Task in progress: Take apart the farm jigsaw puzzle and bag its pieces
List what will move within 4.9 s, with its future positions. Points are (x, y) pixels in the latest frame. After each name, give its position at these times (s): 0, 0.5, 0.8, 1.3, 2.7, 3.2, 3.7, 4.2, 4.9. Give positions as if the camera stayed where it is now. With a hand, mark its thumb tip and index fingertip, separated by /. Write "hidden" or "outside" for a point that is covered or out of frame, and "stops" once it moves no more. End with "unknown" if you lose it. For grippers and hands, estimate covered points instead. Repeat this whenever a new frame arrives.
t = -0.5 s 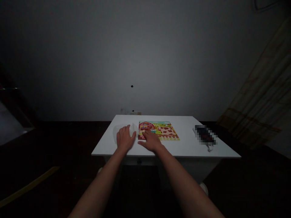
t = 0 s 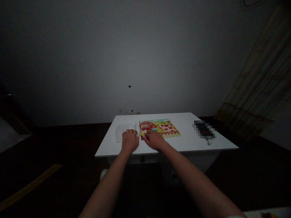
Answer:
clear plastic bag: (125, 131) (132, 127) (133, 129) (131, 131) (126, 130) stops
left hand: (136, 136)/(137, 135) (133, 135)/(136, 133) (131, 133)/(132, 128) (130, 132)/(128, 129) (131, 134)/(134, 133) (133, 135)/(133, 127) (132, 136)/(129, 125) stops
right hand: (144, 137)/(145, 137) (140, 142)/(135, 137) (143, 140)/(140, 138) (143, 140)/(143, 137) (138, 134)/(134, 128) (148, 143)/(146, 137) unknown

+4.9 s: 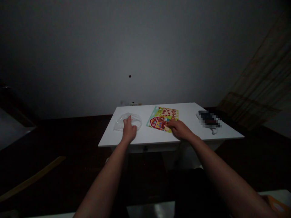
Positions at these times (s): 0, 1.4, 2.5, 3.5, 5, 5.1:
right hand: (171, 128)/(164, 126) (171, 136)/(163, 131) (169, 130)/(166, 128) unknown

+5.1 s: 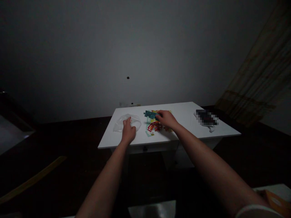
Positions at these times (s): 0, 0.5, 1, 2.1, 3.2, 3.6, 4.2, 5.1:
chunk of puzzle pieces: (151, 114) (135, 122) (132, 119) hidden hidden hidden hidden hidden
chunk of puzzle pieces: hidden hidden hidden hidden (147, 133) (149, 121) hidden hidden
right hand: (156, 116)/(155, 117) (139, 121)/(138, 122) (133, 121)/(130, 120) (148, 120)/(143, 118) (147, 144)/(143, 135) (153, 125)/(149, 120) (149, 126)/(148, 122) (165, 126)/(161, 128)

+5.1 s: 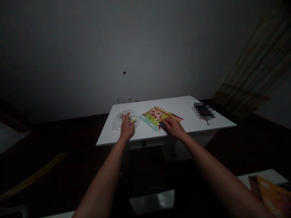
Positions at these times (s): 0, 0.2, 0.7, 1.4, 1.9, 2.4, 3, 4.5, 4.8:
chunk of puzzle pieces: hidden hidden (158, 134) (133, 118) hidden hidden hidden hidden hidden
right hand: (163, 121)/(159, 123) (156, 128)/(153, 125) (161, 136)/(155, 134) (137, 119)/(134, 114) (162, 134)/(160, 126) (170, 130)/(164, 127) (161, 129)/(158, 126) (168, 130)/(163, 127) (165, 122)/(162, 122)

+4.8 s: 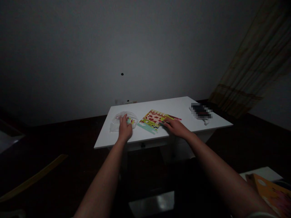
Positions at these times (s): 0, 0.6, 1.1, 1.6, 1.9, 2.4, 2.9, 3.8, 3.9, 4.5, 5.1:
clear plastic bag: (124, 121) (123, 121) (120, 122) (118, 111) (119, 116) (121, 117) (118, 121) stops
farm jigsaw puzzle: (157, 121) (164, 120) (164, 120) (161, 120) (160, 121) (160, 123) (161, 119) (161, 119) (161, 120) (161, 122) (161, 123)
chunk of puzzle pieces: hidden (141, 119) (130, 121) hidden hidden hidden hidden hidden hidden hidden hidden
left hand: (130, 125)/(128, 114) (130, 125)/(128, 114) (129, 124)/(126, 113) (110, 103)/(108, 96) (114, 110)/(113, 102) (125, 118)/(124, 109) (156, 132)/(160, 126) (155, 132)/(159, 126) (157, 133)/(159, 127) (155, 130)/(155, 129) (157, 137)/(160, 131)
right hand: (164, 123)/(161, 123) (142, 116)/(142, 117) (132, 123)/(126, 123) (150, 125)/(146, 122) (153, 138)/(149, 131) (162, 137)/(156, 134) (164, 127)/(160, 127) (163, 131)/(157, 125) (162, 133)/(158, 126) (162, 137)/(157, 131) (168, 138)/(161, 134)

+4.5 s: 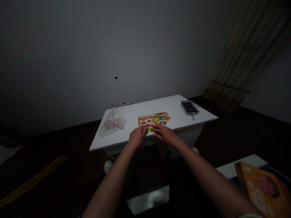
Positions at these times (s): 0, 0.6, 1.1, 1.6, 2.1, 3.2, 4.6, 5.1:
farm jigsaw puzzle: (153, 121) (153, 122) (152, 120) (151, 118) (153, 118) hidden (148, 119) (147, 122)
chunk of puzzle pieces: hidden hidden hidden (150, 122) (139, 120) (115, 123) hidden hidden
left hand: (147, 128)/(147, 128) (149, 135)/(153, 130) (150, 130)/(149, 127) (148, 126)/(148, 122) (135, 119)/(137, 121) unknown
right hand: (154, 135)/(150, 130) (160, 135)/(152, 132) (156, 124)/(153, 123) (153, 117)/(151, 118) (142, 115)/(141, 118) (116, 120)/(118, 121) (153, 123)/(151, 123) (154, 122)/(152, 124)

